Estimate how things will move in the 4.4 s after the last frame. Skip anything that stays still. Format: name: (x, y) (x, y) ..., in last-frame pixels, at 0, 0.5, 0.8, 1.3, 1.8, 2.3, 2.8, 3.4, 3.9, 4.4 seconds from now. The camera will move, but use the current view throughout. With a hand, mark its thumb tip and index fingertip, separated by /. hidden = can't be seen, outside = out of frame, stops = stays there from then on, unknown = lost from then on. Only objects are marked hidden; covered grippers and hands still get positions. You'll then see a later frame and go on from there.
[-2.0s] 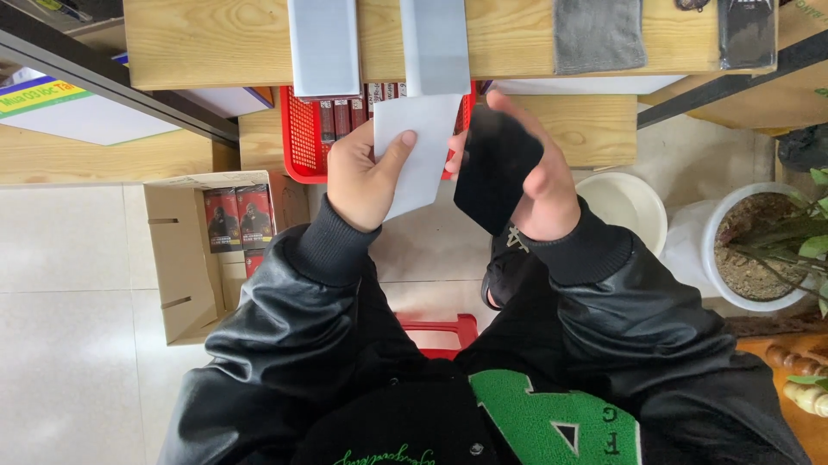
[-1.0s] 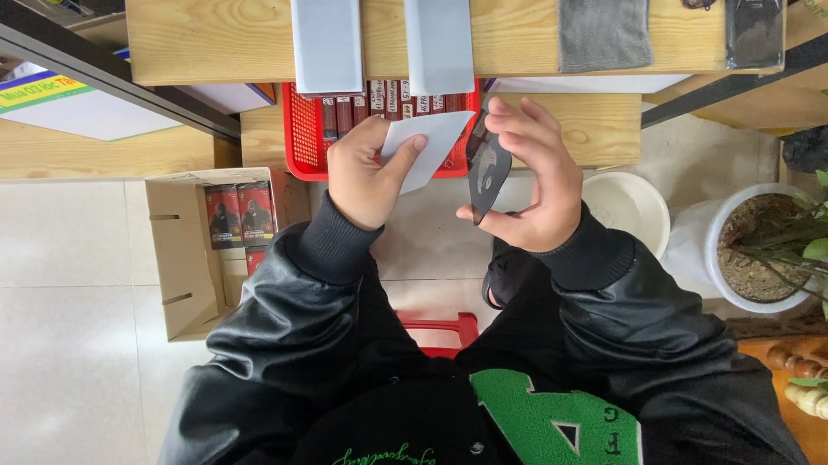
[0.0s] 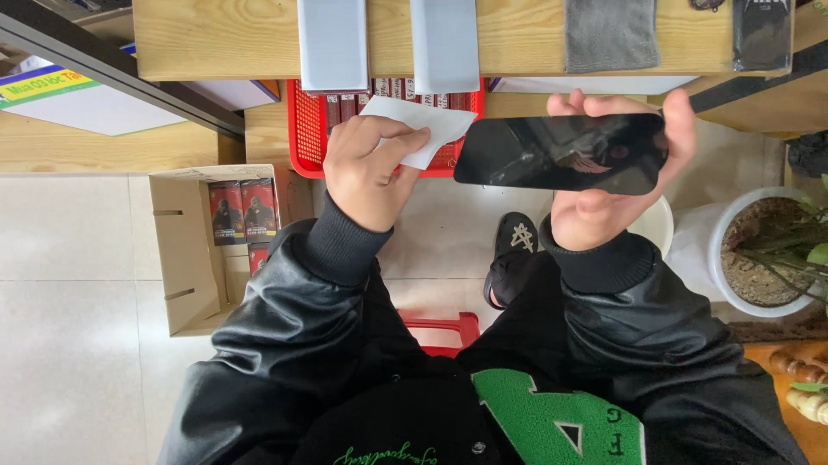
white paper sleeve: (420, 129) (433, 140) (450, 159) (451, 195) (451, 204) (448, 198) (420, 188) (452, 178) (461, 196) (436, 201)
black glass screen protector: (560, 154) (545, 134) (489, 148) hidden hidden hidden hidden hidden hidden hidden
left hand: (405, 142)/(423, 135) (431, 148)/(438, 146) (448, 162)/(456, 159) (462, 169)/(454, 163) (468, 173)/(461, 170) (463, 157)/(456, 155) (357, 98)/(391, 111) (446, 142)/(438, 157) (472, 167)/(455, 175) (409, 129)/(426, 170)
right hand: (594, 201)/(678, 98) (584, 146)/(618, 81) (495, 168)/(537, 97) (469, 174)/(478, 134) (462, 182)/(472, 149) (464, 179)/(479, 118) (411, 246)/(406, 253) (445, 197)/(428, 194) (505, 135)/(499, 150) (441, 178)/(440, 195)

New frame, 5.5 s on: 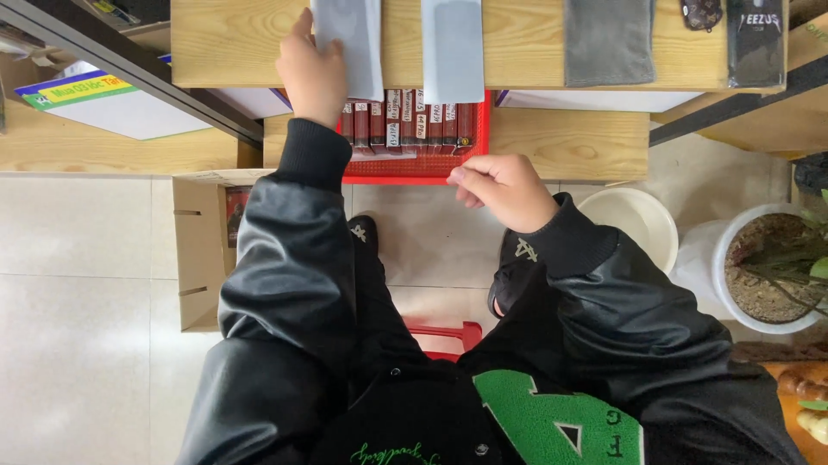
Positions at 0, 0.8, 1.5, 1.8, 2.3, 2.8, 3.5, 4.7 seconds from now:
white paper sleeve: (453, 46) (453, 46) (454, 44) (463, 49) (415, 114) (427, 139) (421, 150) (431, 156)
left hand: (332, 43)/(304, 13) (349, 43)/(338, 22) (491, 207)/(480, 192) (469, 173)/(441, 165) (391, 76)/(446, 62) (402, 107)/(476, 112) (404, 121)/(459, 81) (435, 128)/(484, 138)
right hand: (459, 174)/(449, 185) (461, 161)/(460, 168) (471, 90)/(482, 104) (486, 94)/(488, 105) (464, 182)/(475, 188) (459, 198)/(455, 217) (458, 190)/(449, 223) (448, 203)/(441, 200)

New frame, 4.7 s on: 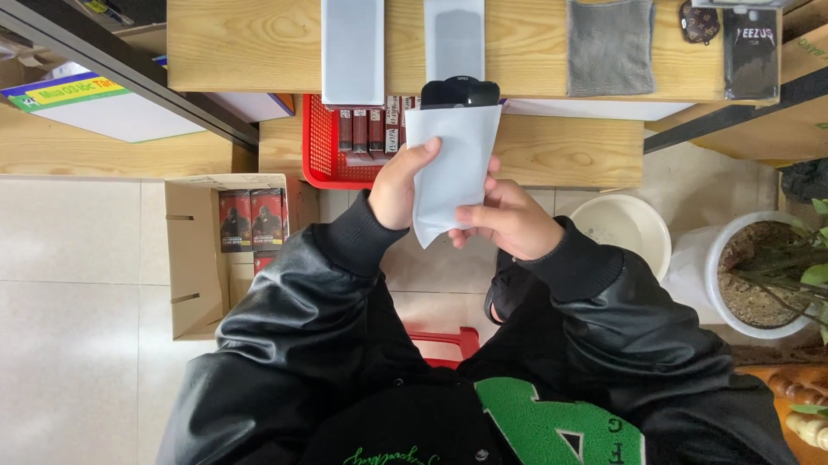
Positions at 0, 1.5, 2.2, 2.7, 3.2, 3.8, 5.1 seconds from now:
white paper sleeve: (450, 171) (500, 267) (471, 234) (463, 222) (449, 209) (438, 201) (433, 197)
black glass screen protector: (459, 96) (589, 137) (480, 227) (468, 218) (453, 209) (445, 205) (439, 199)
left hand: (445, 139)/(492, 148) (492, 216)/(553, 219) (446, 168)/(514, 193) (435, 158)/(499, 183) (418, 150)/(486, 159) (407, 145)/(457, 140) (402, 139)/(470, 151)
right hand: (452, 212)/(445, 209) (683, 78)/(622, 64) (518, 141)/(468, 148) (524, 148)/(472, 143) (506, 185)/(482, 130) (463, 244)/(433, 178) (473, 189)/(477, 131)

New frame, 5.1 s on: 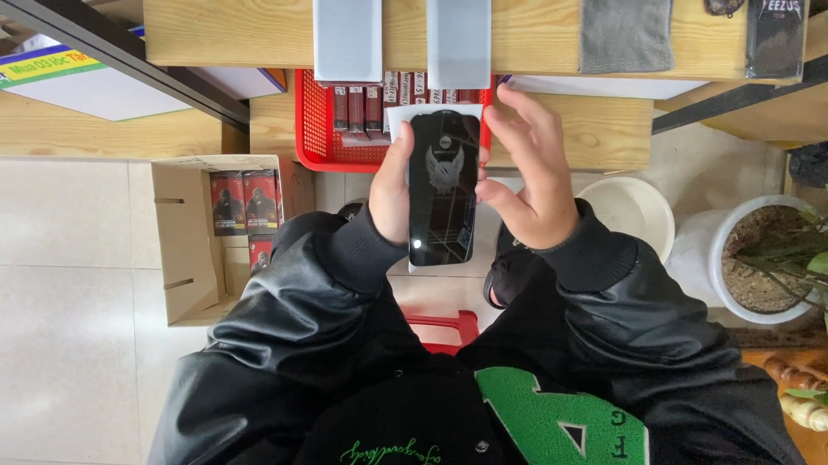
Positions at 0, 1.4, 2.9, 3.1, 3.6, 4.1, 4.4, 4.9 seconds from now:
white paper sleeve: (437, 189) (434, 187) (450, 211) (453, 213) (449, 205) (445, 193) (445, 194) (418, 168)
black glass screen protector: (442, 189) (439, 187) (457, 211) (461, 216) (455, 205) (452, 192) (451, 194) (422, 164)
left hand: (403, 122)/(477, 135) (399, 118)/(472, 130) (441, 147)/(493, 152) (444, 151)/(477, 136) (429, 142)/(493, 164) (417, 129)/(474, 126) (414, 130)/(479, 135) (375, 109)/(445, 109)
right hand: (481, 178)/(487, 114) (462, 268)/(409, 219) (478, 231)/(436, 161) (483, 220)/(451, 143) (489, 203)/(466, 120) (498, 190)/(487, 103) (504, 197)/(490, 104) (482, 236)/(453, 152)

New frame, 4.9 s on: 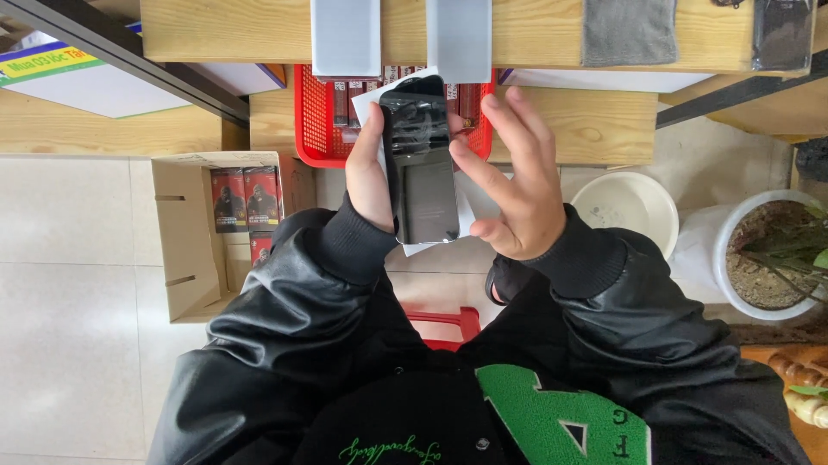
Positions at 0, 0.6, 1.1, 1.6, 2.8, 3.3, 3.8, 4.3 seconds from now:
white paper sleeve: (417, 164) (389, 143) (383, 146) (387, 151) (395, 163) (421, 178) (446, 174) (449, 165)
black glass screen protector: (420, 160) (390, 140) (389, 131) (388, 137) (406, 142) (448, 175) (467, 191) (479, 171)
left hand: (372, 104)/(444, 104) (333, 92)/(410, 86) (313, 89)/(348, 46) (311, 90)/(365, 52) (352, 93)/(382, 67) (439, 143)/(446, 99) (497, 210)/(490, 117) (497, 200)/(467, 99)
right hand: (481, 233)/(452, 148) (477, 260)/(437, 180) (466, 284)/(422, 216) (472, 268)/(430, 201) (469, 282)/(424, 219) (482, 251)/(435, 190) (518, 198)/(483, 131) (494, 170)/(482, 103)

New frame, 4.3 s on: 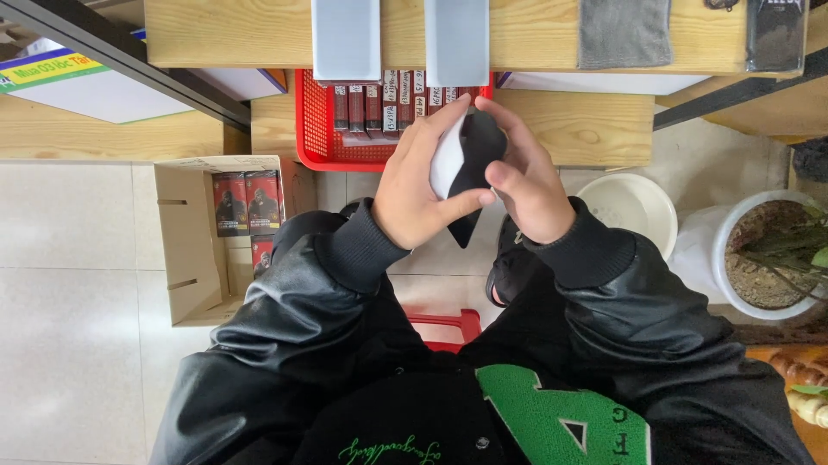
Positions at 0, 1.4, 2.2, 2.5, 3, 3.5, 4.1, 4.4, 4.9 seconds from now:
white paper sleeve: (446, 165) (444, 165) (448, 154) (451, 136) (455, 146) (465, 176) (466, 185) (463, 188) (447, 167)
black glass screen protector: (476, 171) (531, 151) (543, 149) (567, 133) (565, 120) (487, 130) hidden hidden hidden
left hand: (493, 198)/(463, 101) (443, 128)/(436, 144) (442, 139)/(434, 150) (447, 142)/(437, 151) (428, 152)/(448, 141) (470, 161)/(463, 157) (478, 160)/(469, 155) (478, 161)/(469, 158) (449, 123)/(445, 130)
right hand: (490, 169)/(478, 104) (594, 116)/(496, 120) (609, 121)/(526, 79) (616, 142)/(649, 45) (622, 110)/(638, 58) (496, 156)/(493, 108) (485, 163)/(487, 129) (482, 165)/(482, 136) (456, 195)/(446, 170)

